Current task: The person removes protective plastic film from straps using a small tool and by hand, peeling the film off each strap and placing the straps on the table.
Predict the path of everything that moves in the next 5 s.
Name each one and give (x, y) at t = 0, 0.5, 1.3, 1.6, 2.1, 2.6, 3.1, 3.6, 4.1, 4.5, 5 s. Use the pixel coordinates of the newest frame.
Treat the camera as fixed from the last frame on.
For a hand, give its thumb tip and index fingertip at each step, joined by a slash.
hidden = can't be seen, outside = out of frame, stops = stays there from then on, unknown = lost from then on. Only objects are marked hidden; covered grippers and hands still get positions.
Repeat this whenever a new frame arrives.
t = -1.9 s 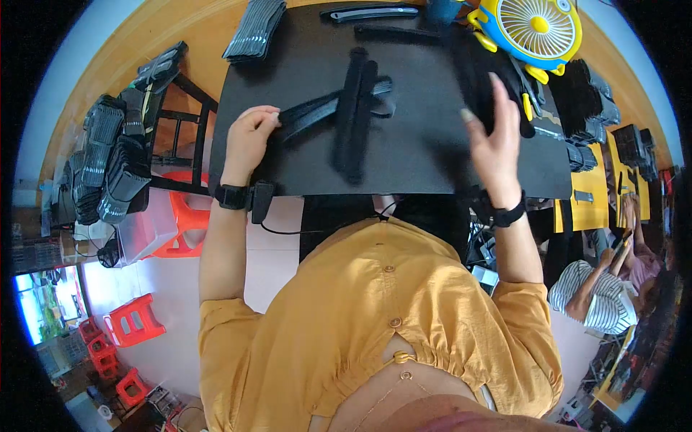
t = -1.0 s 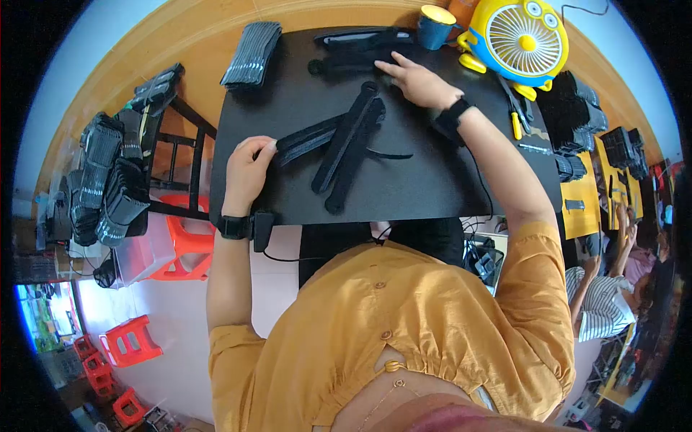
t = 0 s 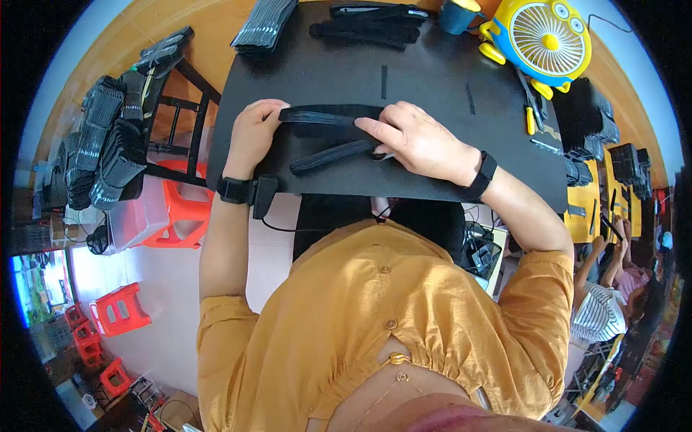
black strap stack with white logo: (335, 113) (330, 116) (346, 92) (358, 70) (363, 94) (333, 94) (357, 92) (342, 80) (262, 64) (269, 120) (314, 119)
black strap stack with white logo: (351, 132) (342, 136) (389, 74) (414, 97) (403, 114) (395, 104) (384, 101) (371, 84) (292, 63) (292, 116) (341, 117)
black strap stack with white logo: (346, 152) (342, 154) (403, 85) (429, 95) (416, 122) (411, 102) (406, 98) (404, 138) (435, 157) (399, 121) (383, 43)
thin gray film strip: (381, 156) (374, 155) (363, 127) (409, 125) (442, 156) (452, 169) (413, 179) (394, 174) (331, 60) (333, 137) (359, 173)
left hand: (281, 111)/(284, 110) (288, 107)/(286, 107) (303, 108)/(308, 125) (302, 75)/(326, 89) (327, 65)/(360, 85) (270, 70)/(313, 85) (393, 83)/(392, 73) (362, 49)/(379, 53) (247, 26)/(274, 22) (265, 78)/(288, 80) (299, 74)/(334, 74)
right hand: (387, 146)/(361, 123) (390, 147)/(365, 130) (372, 101)/(377, 70) (399, 84)/(397, 68) (417, 89)/(404, 91) (401, 87)/(394, 85) (382, 115)/(390, 91) (385, 134)/(395, 119) (431, 160)/(434, 139) (406, 138)/(390, 101) (325, 111)/(326, 108)

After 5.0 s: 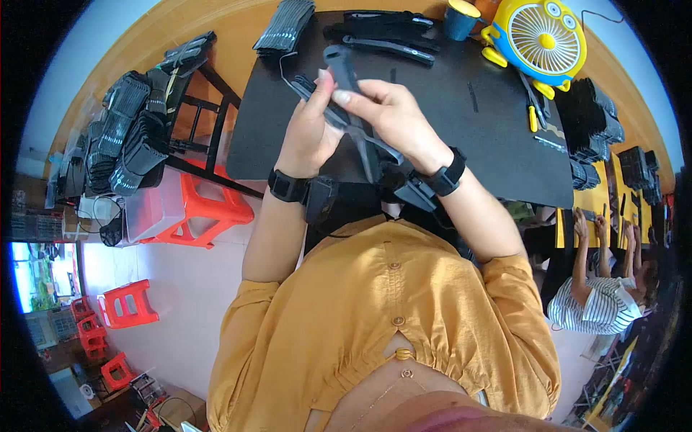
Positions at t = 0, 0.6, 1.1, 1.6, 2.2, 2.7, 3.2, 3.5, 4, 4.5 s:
black strap stack with white logo: (330, 110) (320, 117) (322, 111) (321, 109) (318, 100) (398, 122) (348, 95) (315, 92) stops
black strap stack with white logo: (355, 112) (445, 127) (469, 102) (468, 111) (440, 124) (432, 137) (417, 148) (404, 138) (388, 144) (381, 149)
thin gray film strip: (368, 138) (373, 117) (393, 87) (401, 94) (399, 106) (435, 88) (382, 105) (347, 69) (357, 79) (352, 71)
left hand: (317, 70)/(347, 71) (270, 72)/(283, 106) (292, 85)/(333, 80) (348, 93)/(381, 74) (343, 82)/(361, 82) (417, 156)/(412, 132) (373, 91)/(377, 101) (323, 58)/(340, 70) (334, 68)/(348, 77) (326, 63)/(340, 76)
right hand: (340, 101)/(341, 102) (487, 101)/(469, 113) (522, 74)/(494, 74) (495, 82)/(459, 74) (433, 127)/(421, 161) (414, 132)/(415, 142) (403, 156)/(405, 143) (400, 144)/(403, 137) (362, 151)/(370, 131) (359, 153)/(360, 130)

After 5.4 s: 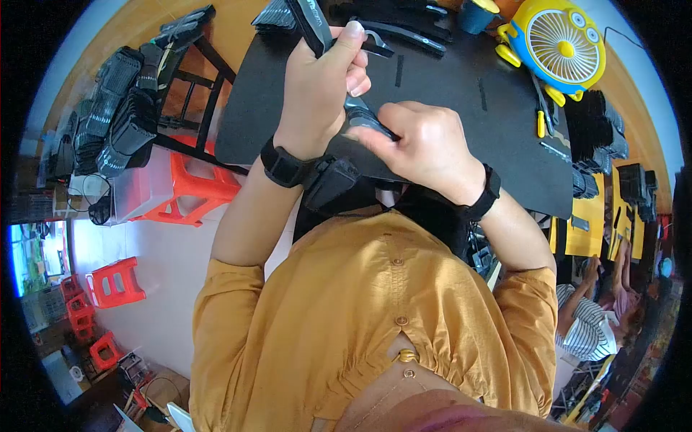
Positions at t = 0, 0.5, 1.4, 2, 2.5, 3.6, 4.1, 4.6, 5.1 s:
black strap stack with white logo: (327, 52) (348, 50) (388, 65) (418, 144) (493, 130) (417, 95) stops
black strap stack with white logo: (391, 134) (431, 154) (469, 165) (505, 196) (537, 198) (485, 153) (480, 144) stops
thin gray film strip: (374, 41) (377, 43) (409, 51) (299, 67) (114, 147) (257, 55) (553, 181) (558, 249) hidden
left hand: (353, 27)/(362, 40) (380, 28)/(396, 33) (399, 73)/(420, 56) (238, 47)/(286, 41) (104, 119)/(115, 93) (234, 78)/(246, 77) (454, 140)/(465, 129) (410, 147)/(422, 123) unknown
right hand: (358, 135)/(394, 135) (384, 117)/(404, 136) (487, 144)/(471, 174) (488, 217)/(520, 200) (515, 196)/(539, 195) (444, 139)/(463, 94) (551, 178)/(537, 173) (558, 246)/(552, 245) (521, 247)/(521, 245)

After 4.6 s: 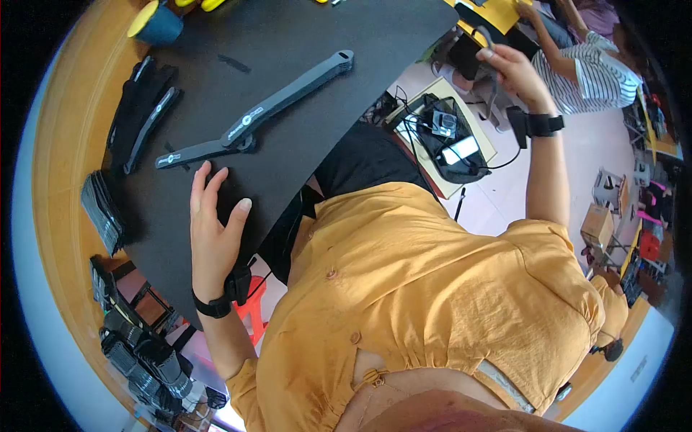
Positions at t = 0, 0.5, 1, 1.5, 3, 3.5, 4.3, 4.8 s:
black strap stack with white logo: (205, 151) (205, 151) (205, 151) (205, 151) (125, 162) (138, 216) (157, 174) (187, 152)
black strap stack with white logo: (287, 96) (287, 96) (287, 96) (287, 96) (259, 176) (254, 189) (256, 180) (269, 195)
right hand: (483, 52)/(477, 56) (460, 77)/(459, 74) (452, 86)/(447, 82) (438, 44)/(429, 34) (178, 226)/(192, 193) (216, 263)/(257, 232) (227, 220)/(200, 188) (272, 220)/(255, 199)

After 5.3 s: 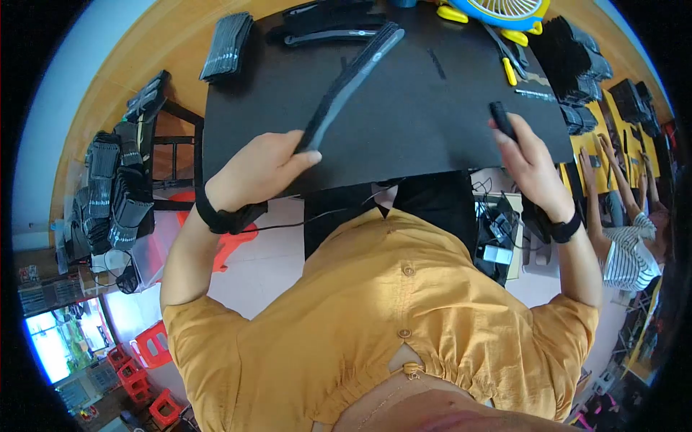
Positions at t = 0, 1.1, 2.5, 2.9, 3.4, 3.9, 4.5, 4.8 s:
black strap stack with white logo: (344, 89) (403, 97) (316, 137) (314, 135) (297, 121) stops
black strap stack with white logo: (517, 149) (486, 86) stops
yellow-handled screwdriver: (508, 67) (508, 67) hidden (508, 62) (490, 101) (467, 114) (464, 111) (461, 111)
left hand: (318, 160)/(302, 158) (378, 127)/(375, 146) (312, 131)/(332, 130) (298, 125)/(325, 125) (278, 117)/(301, 99) (276, 114)/(296, 94) (280, 111)/(299, 94) (280, 113)/(303, 94)
right hand: (499, 139)/(492, 127) (491, 103)/(490, 67) (484, 63)/(483, 52) (509, 73)/(510, 57) (504, 117)/(483, 95) (470, 120)/(453, 104) (463, 116)/(450, 107) (465, 115)/(448, 106)

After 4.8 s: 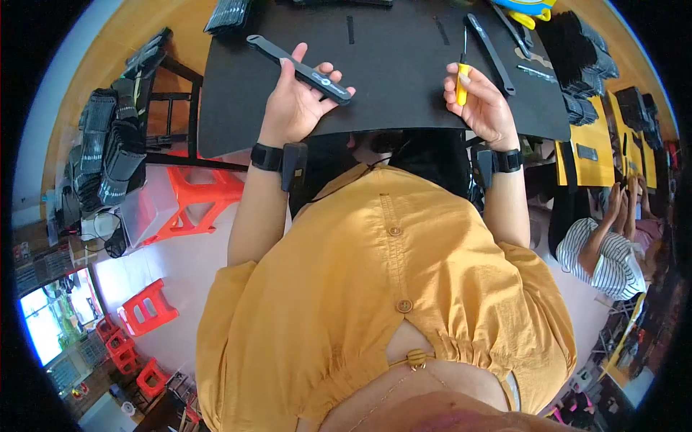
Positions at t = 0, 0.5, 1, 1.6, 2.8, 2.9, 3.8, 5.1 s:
black strap stack with white logo: (299, 69) (297, 70) (299, 65) (313, 42) (322, 44) (318, 44) (318, 37) (318, 50)
yellow-handled screwdriver: (463, 71) (463, 71) (466, 75) (420, 74) (380, 91) (385, 87) (413, 35) (373, 93)
left hand: (284, 60)/(308, 46) (279, 64)/(304, 48) (299, 67)/(321, 57) (323, 67)/(346, 67) (307, 61)/(344, 56) (306, 61)/(343, 55) (326, 66)/(346, 56) (311, 65)/(341, 63)
right hand: (466, 77)/(450, 67) (465, 77)/(451, 70) (466, 79)/(454, 72) (419, 77)/(405, 79) (379, 95)/(374, 84) (382, 94)/(379, 78) (415, 43)/(413, 34) (377, 95)/(369, 89)

